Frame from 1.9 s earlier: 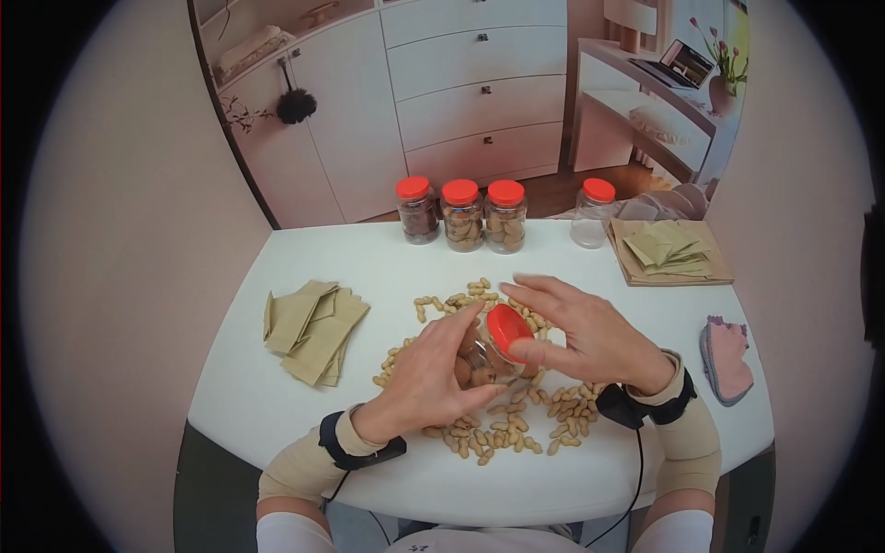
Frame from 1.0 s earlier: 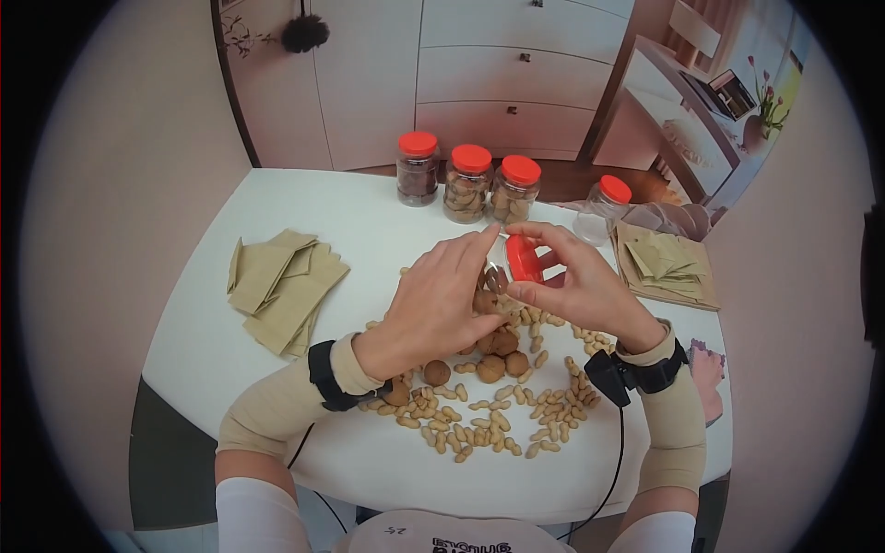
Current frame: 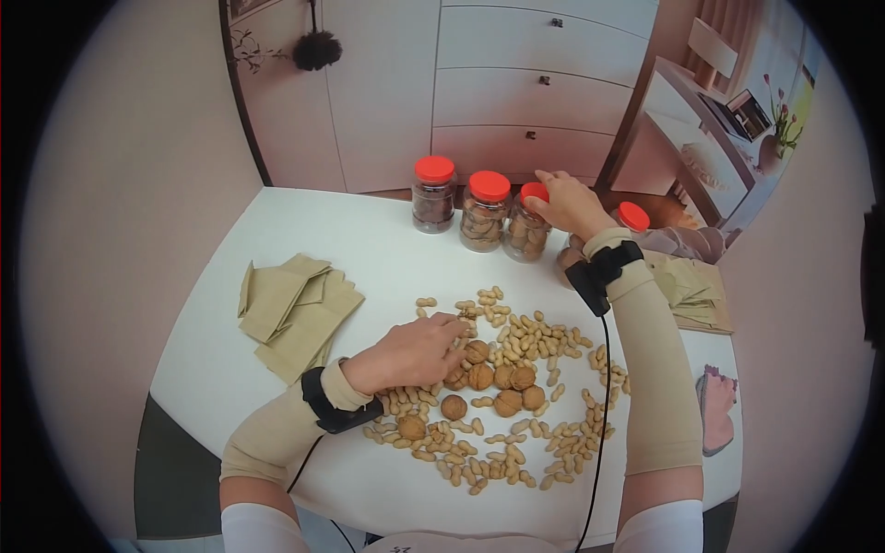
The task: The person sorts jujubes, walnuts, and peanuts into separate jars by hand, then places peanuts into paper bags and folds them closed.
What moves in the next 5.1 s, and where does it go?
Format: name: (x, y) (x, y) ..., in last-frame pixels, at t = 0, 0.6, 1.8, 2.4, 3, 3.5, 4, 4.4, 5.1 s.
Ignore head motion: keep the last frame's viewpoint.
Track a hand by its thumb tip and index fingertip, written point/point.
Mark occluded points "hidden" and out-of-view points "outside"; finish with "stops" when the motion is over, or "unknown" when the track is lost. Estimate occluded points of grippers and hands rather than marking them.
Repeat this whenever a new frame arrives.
red-lidded jar of walnuts: (527, 225) (529, 244) (529, 246) (532, 228) stops
clear plastic jar: (619, 235) (619, 235) (619, 235) (619, 235) (616, 244) (619, 270) (543, 379) (437, 444) (397, 466)
red jar lid: (632, 216) (632, 216) (632, 216) (632, 216) (633, 212) (633, 234) (583, 355) (644, 362) (643, 367)
left hand: (461, 354)/(463, 327) (499, 360)/(506, 329) (429, 349)/(437, 322) (489, 311)/(498, 293) (511, 279)/(521, 257) (500, 310)/(509, 283) (546, 421)/(532, 319) (436, 487)/(429, 393) (394, 506)/(381, 420)
right hand: (531, 201)/(542, 173) (527, 222)/(548, 198) (531, 237)/(525, 220) (599, 276)/(610, 269) (623, 214)/(627, 192) (628, 239)/(644, 222) (568, 379)/(588, 320) (633, 372)/(649, 343) (531, 415)/(523, 396)

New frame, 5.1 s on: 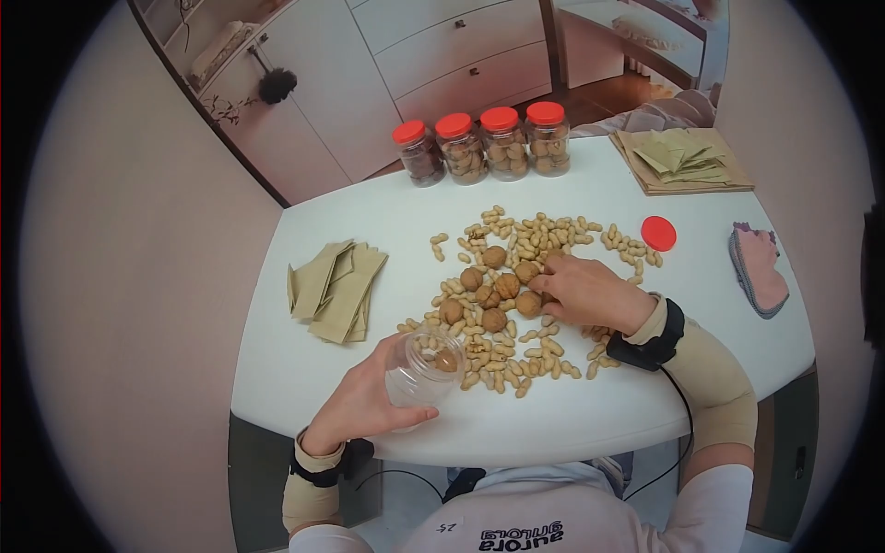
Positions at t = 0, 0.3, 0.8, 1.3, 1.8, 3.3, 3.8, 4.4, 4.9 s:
clear plastic jar: (423, 369) (440, 372) (448, 374) (448, 374) (448, 375) (401, 376) (415, 369) stops
walnut: (528, 303) (528, 303) (518, 307) (505, 312) hidden hidden hidden hidden hidden
walnut: (546, 282) (542, 278) (434, 395) (433, 394) hidden hidden hidden hidden hidden
walnut: (445, 361) hidden hidden hidden hidden hidden (421, 352) hidden hidden
left hand: (433, 415)/(407, 335) (449, 415)/(421, 337) (458, 412)/(427, 333) (457, 411)/(425, 333) (458, 410)/(424, 332) (421, 411)/(377, 341) (434, 403)/(392, 335) stops
right hand: (553, 304)/(540, 289) (543, 293)/(533, 271) (507, 318)/(500, 300) (512, 325)/(511, 302) (493, 330)/(476, 312) (459, 364)/(453, 358) (442, 334)/(424, 315) (485, 301)/(471, 289) (442, 330)/(418, 309)

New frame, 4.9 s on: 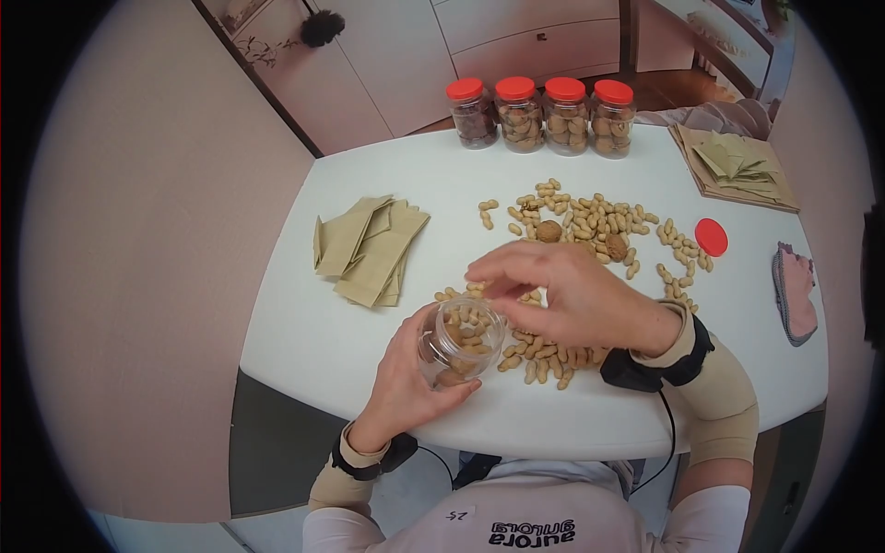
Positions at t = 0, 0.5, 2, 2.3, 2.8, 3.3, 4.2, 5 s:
clear plastic jar: (459, 343) (458, 345) (459, 347) (469, 352) (471, 349) (467, 348) (469, 350) (479, 358)
walnut: (549, 232) (549, 232) (549, 232) (549, 232) (545, 231) (509, 245) hidden hidden
walnut: (561, 259) (561, 259) (553, 252) (487, 304) hidden hidden hidden hidden
left hand: (473, 385)/(438, 305) (472, 385)/(433, 306) (478, 392)/(441, 307) (489, 392)/(454, 307) (488, 392)/(452, 307) (488, 391)/(449, 308) (489, 393)/(452, 312) (498, 397)/(459, 315)
right hand: (503, 309)/(477, 282) (512, 297)/(496, 286) (566, 266)/(555, 251) (519, 301)/(495, 264) (557, 241)/(552, 237) (526, 260)/(509, 227) (598, 273)/(594, 265) (558, 298)/(534, 273)

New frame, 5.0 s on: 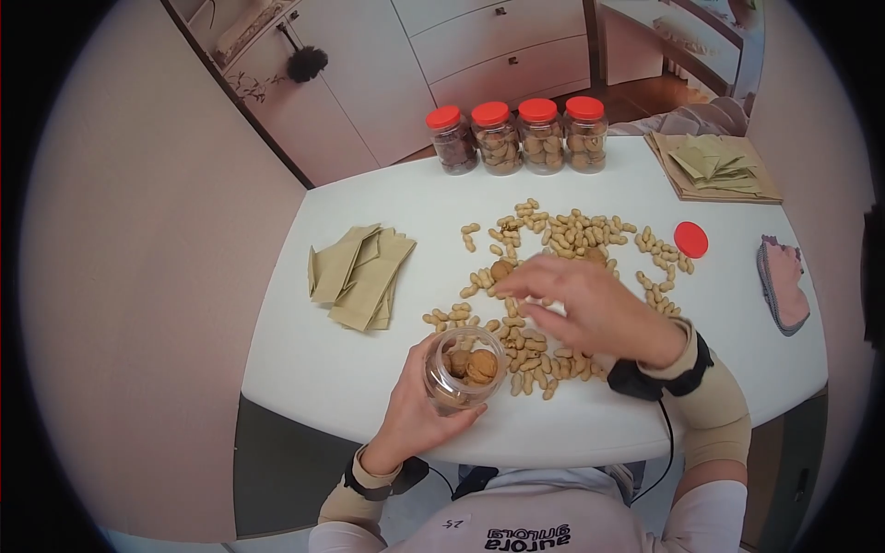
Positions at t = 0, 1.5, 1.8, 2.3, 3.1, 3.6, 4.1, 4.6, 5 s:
clear plastic jar: (463, 372) (456, 366) (457, 367) (462, 366) (451, 368) (460, 357) (496, 365) (513, 357) (528, 376)
red jar lid: (690, 239) (690, 239) (690, 239) (690, 239) (683, 237) (682, 233) (508, 334) (551, 329) (568, 343)
walnut: (595, 257) (589, 247) (575, 255) (540, 273) hidden hidden hidden hidden hidden
left hand: (483, 409)/(442, 333) (476, 404)/(433, 333) (476, 403)/(432, 334) (477, 404)/(433, 333) (475, 403)/(431, 332) (474, 404)/(430, 329) (490, 413)/(504, 316) (515, 409)/(533, 324) (528, 414)/(562, 343)
right hand: (530, 311)/(505, 290) (592, 253)/(578, 238) (596, 260)/(582, 239) (544, 283)/(537, 262) (676, 247)/(669, 212) (680, 246)/(679, 214) (542, 373)/(473, 296) (570, 372)/(515, 290) (586, 396)/(531, 306)

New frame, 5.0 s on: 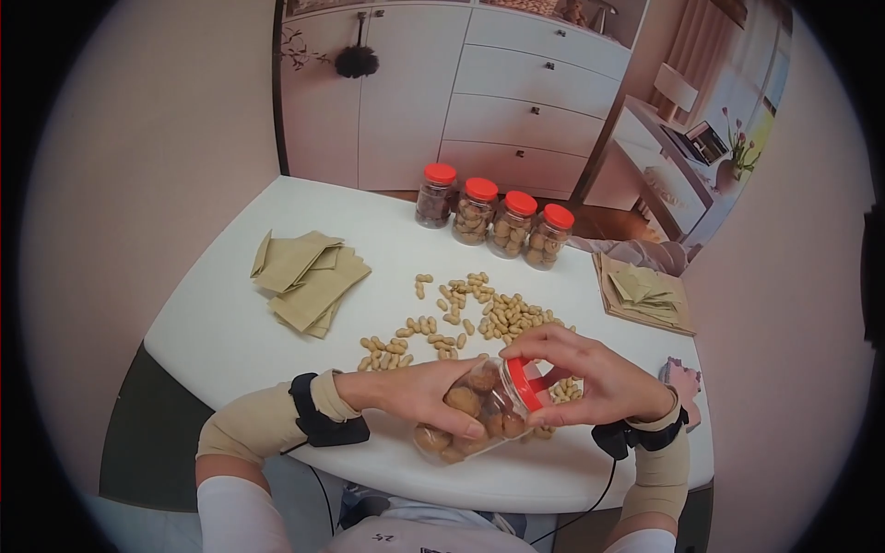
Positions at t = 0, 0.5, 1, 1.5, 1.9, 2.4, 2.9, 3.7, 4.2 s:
clear plastic jar: (473, 411) (494, 400) (527, 324) (598, 256) (585, 252) stops
red jar lid: (526, 386) (550, 359) (560, 303) (620, 235) (599, 227) stops
pile of peanuts: (473, 332) (473, 332) (473, 332) (473, 332) (473, 332) (473, 332) (493, 354) (478, 373) (486, 376)
left hand: (481, 436)/(506, 390) (506, 388)/(524, 384) (537, 360)/(523, 292) (450, 296)/(433, 260) (442, 299)/(436, 270) (454, 292)/(448, 263) (463, 308)/(485, 302) (428, 327)/(447, 315) (370, 354)/(381, 329)
right hand: (532, 427)/(506, 352) (558, 403)/(528, 329) (558, 330)/(551, 279) (611, 245)/(622, 223) (592, 235)/(602, 219) (576, 261)/(571, 240) (529, 329)/(508, 308) (505, 331)/(481, 309) (593, 362)/(583, 341)

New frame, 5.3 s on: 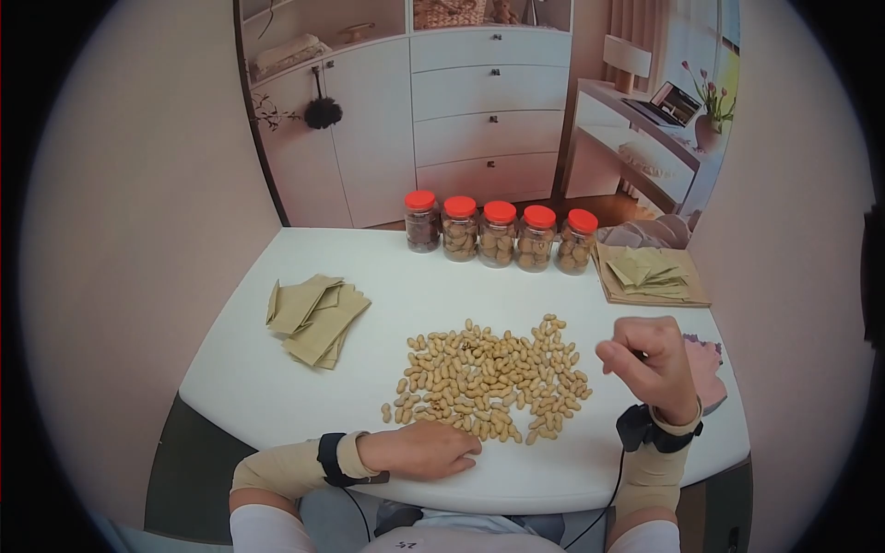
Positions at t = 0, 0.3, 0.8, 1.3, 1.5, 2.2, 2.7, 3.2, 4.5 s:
bunch of brown paper bags: (303, 303) (303, 303) (303, 303) (303, 303) (303, 303) (303, 303) (310, 297) (344, 269) (497, 314)
left hand: (470, 466)/(469, 456) (476, 459)/(477, 450) (527, 444)/(480, 445) (502, 442)/(505, 435) (461, 469)/(468, 463) (431, 413)/(430, 398) (316, 320)/(299, 320) (305, 274)/(304, 273) (453, 310)/(460, 302)
right hand: (595, 350)/(617, 367) (606, 386)/(610, 387) (609, 457)/(624, 443) (535, 471)/(525, 451) (560, 492)/(553, 471) (653, 487)/(646, 468) (606, 434)/(596, 404) (565, 341)/(555, 318) (509, 333)/(510, 328)

